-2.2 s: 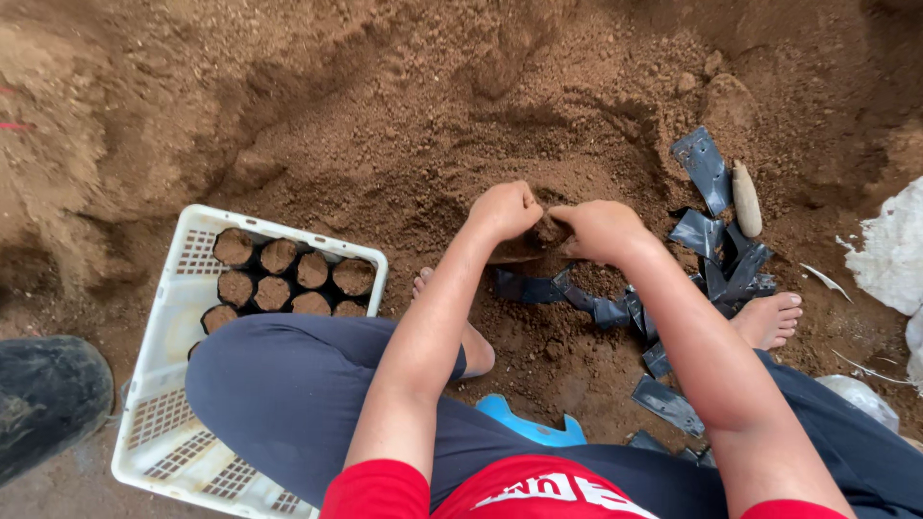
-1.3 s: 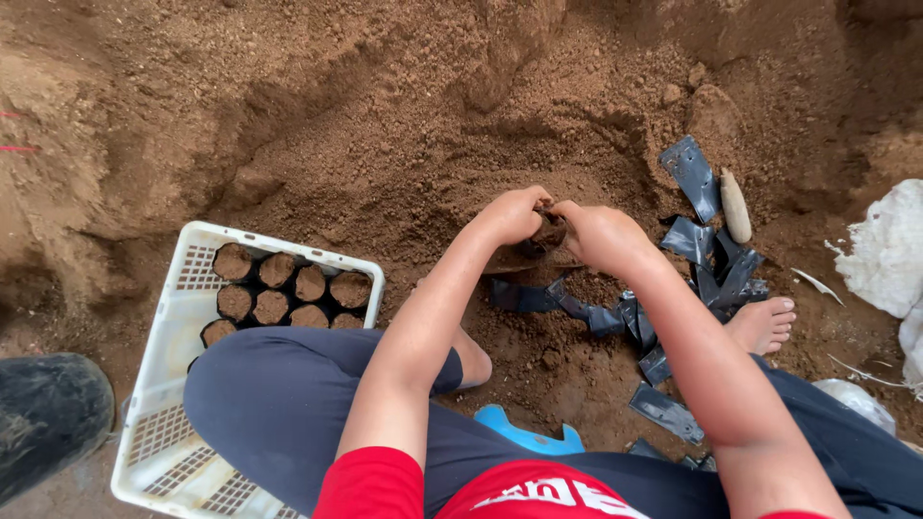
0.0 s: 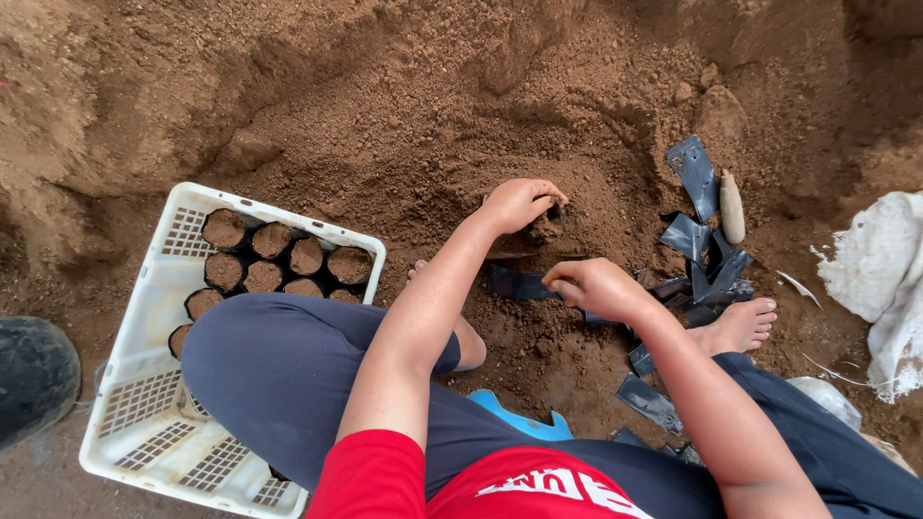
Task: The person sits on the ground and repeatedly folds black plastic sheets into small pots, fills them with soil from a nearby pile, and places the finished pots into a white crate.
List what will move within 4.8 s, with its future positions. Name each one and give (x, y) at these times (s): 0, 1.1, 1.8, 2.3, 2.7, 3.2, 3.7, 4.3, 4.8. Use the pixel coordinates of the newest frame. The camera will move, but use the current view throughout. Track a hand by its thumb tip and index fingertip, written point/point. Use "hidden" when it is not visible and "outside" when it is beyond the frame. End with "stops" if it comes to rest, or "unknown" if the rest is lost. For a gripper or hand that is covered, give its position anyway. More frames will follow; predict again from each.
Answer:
black plastic pot: (545, 221) (541, 222) (539, 222) (546, 217) (541, 214) (540, 222) (540, 222) (534, 231) (528, 228)
left hand: (553, 202)/(561, 200) (528, 218)/(511, 219) (522, 213)/(513, 227) (533, 194)/(528, 194) (526, 208)/(515, 215) (506, 137)/(476, 112) (560, 122)/(554, 121) (527, 215)/(543, 193) (511, 210)/(509, 205)
right hand: (556, 289)/(547, 281) (558, 225)/(580, 230) (556, 223)/(566, 236) (561, 181)/(561, 180) (561, 214)/(569, 226) (608, 170)/(628, 154) (591, 121)/(565, 123) (598, 147)/(581, 162) (542, 203)/(555, 223)

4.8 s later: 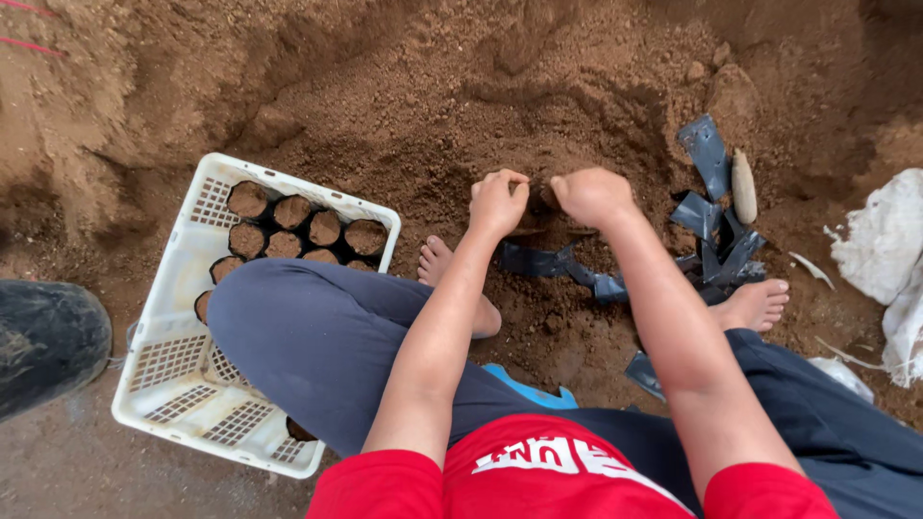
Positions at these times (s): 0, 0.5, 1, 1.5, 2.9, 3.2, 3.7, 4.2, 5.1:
black plastic pot: (539, 205) (558, 208) (567, 185) (560, 192) (573, 151) (385, 155) (144, 413) (225, 411) (292, 436)
left hand: (524, 186)/(521, 182) (545, 190)/(529, 200) (544, 176)/(535, 183) (542, 187)/(533, 195) (595, 173)/(570, 89) (456, 183)/(341, 95) (123, 417)/(143, 373) (191, 427)/(209, 396) (230, 446)/(237, 431)
right hand: (554, 176)/(566, 198) (573, 191)/(586, 200) (592, 177)/(594, 185) (582, 192)/(585, 196) (666, 104)/(624, 66) (385, 221)/(371, 76) (189, 423)/(102, 392) (252, 413)/(227, 382) (328, 438)/(273, 419)

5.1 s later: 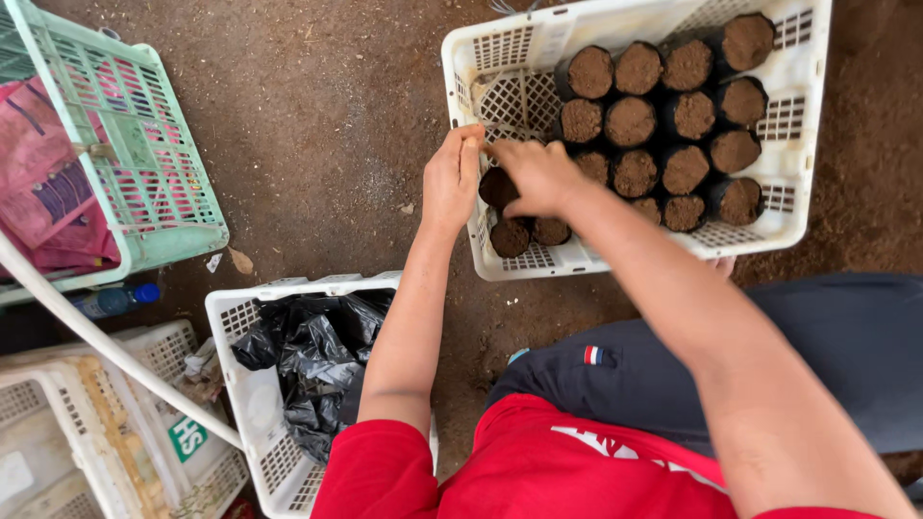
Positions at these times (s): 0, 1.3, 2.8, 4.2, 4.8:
black plastic pot: (500, 186) (563, 199) stops
left hand: (470, 139)/(477, 129) outside outside/(920, 416) outside outside
right hand: (510, 217)/(492, 149) outside outside outside outside

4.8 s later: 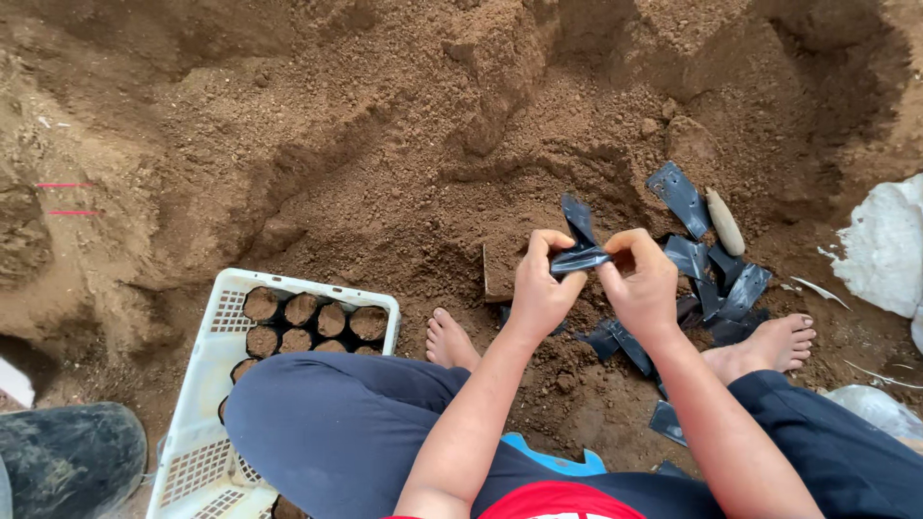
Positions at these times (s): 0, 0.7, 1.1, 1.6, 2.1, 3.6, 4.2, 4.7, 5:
black plastic pot: (580, 248) (564, 263) (563, 263) (567, 259) (559, 264) (571, 262) (545, 262) (556, 307) (533, 306)
left hand: (581, 266)/(563, 248) (557, 258)/(537, 254) (552, 259)/(533, 262) (557, 259)/(537, 264) (544, 264)/(531, 261) (551, 267)/(534, 280) (533, 271)/(526, 258) (546, 288)/(549, 285) (519, 284)/(531, 273)
right hand: (604, 255)/(615, 248) (580, 259)/(591, 255) (576, 258)/(590, 265) (586, 254)/(601, 259) (571, 266)/(587, 257) (587, 260)/(601, 273) (561, 276)/(563, 266) (607, 246)/(610, 241) (657, 217)/(665, 192)

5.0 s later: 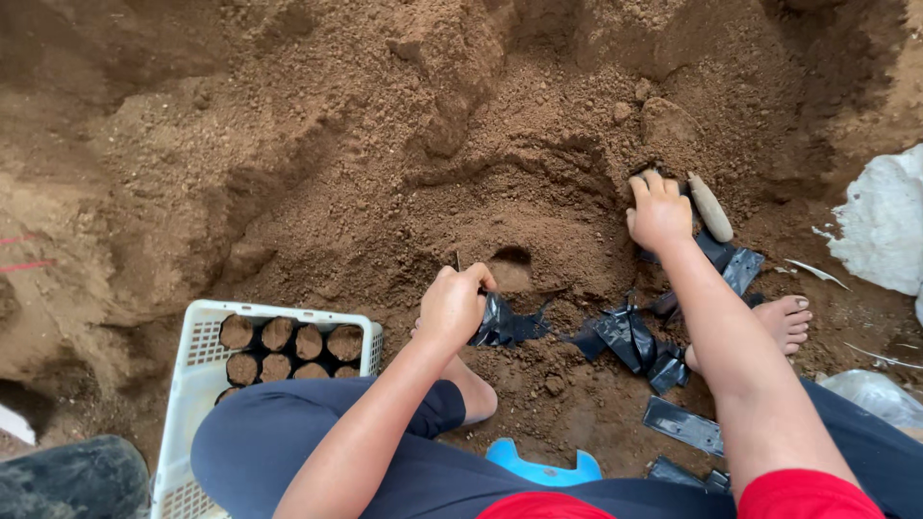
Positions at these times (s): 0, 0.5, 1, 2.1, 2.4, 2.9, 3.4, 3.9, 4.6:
black plastic pot: (493, 320) (507, 285) (494, 265) (526, 232) (531, 240) (511, 222) (473, 249) (495, 258) (501, 246)
perforated black plastic sheet: (656, 195) (638, 234) (664, 240) stops
left hand: (478, 298)/(490, 285) (490, 270)/(487, 254) (466, 260)/(475, 258) (496, 208)/(500, 197) (504, 221)/(511, 201) (493, 219)/(507, 199) (450, 262)/(471, 233) (478, 260)/(489, 234) (490, 252)/(494, 230)
right hand: (627, 210)/(634, 183) (632, 183)/(627, 182) (587, 152)/(559, 160) (570, 159)/(546, 165) (557, 167)/(534, 167) (529, 247)/(534, 243) (478, 315)/(468, 301) (569, 219)/(573, 204) (529, 181)/(521, 203)

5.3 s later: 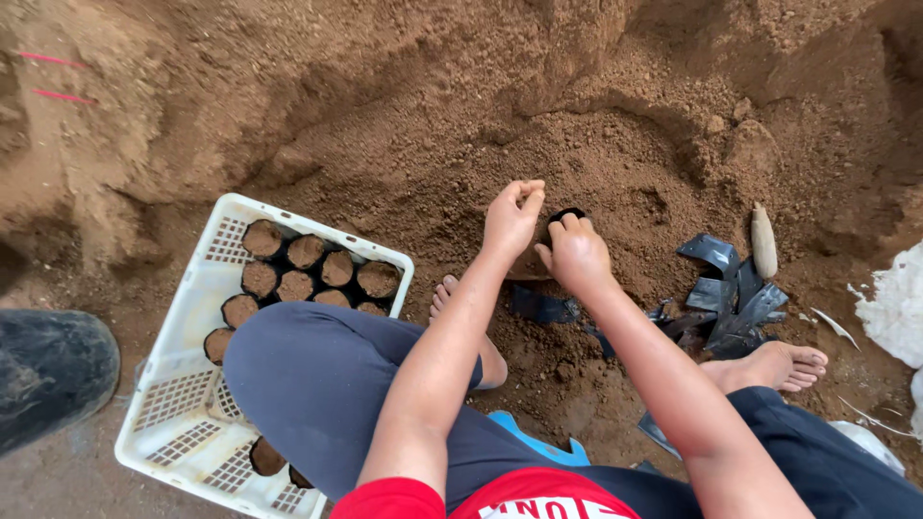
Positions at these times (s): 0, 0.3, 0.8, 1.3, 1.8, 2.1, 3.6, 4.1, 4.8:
black plastic pot: (567, 223) (560, 229) (604, 252) (618, 246) (634, 250) (633, 252) (586, 232) (578, 244) (578, 244)
left hand: (539, 195)/(540, 189) (512, 204)/(524, 199) (538, 203)/(602, 201) (549, 199)/(612, 218) (563, 201)/(630, 223) (573, 201)/(629, 218) (496, 180)/(517, 174) (547, 144)/(535, 142) (602, 193)/(596, 197)
right hand: (543, 247)/(560, 236) (564, 228)/(574, 226) (610, 265)/(605, 249) (625, 260)/(628, 255) (632, 286)/(634, 263) (634, 260)/(632, 256) (585, 237)/(601, 239) (644, 187)/(649, 181) (678, 168)/(649, 166)

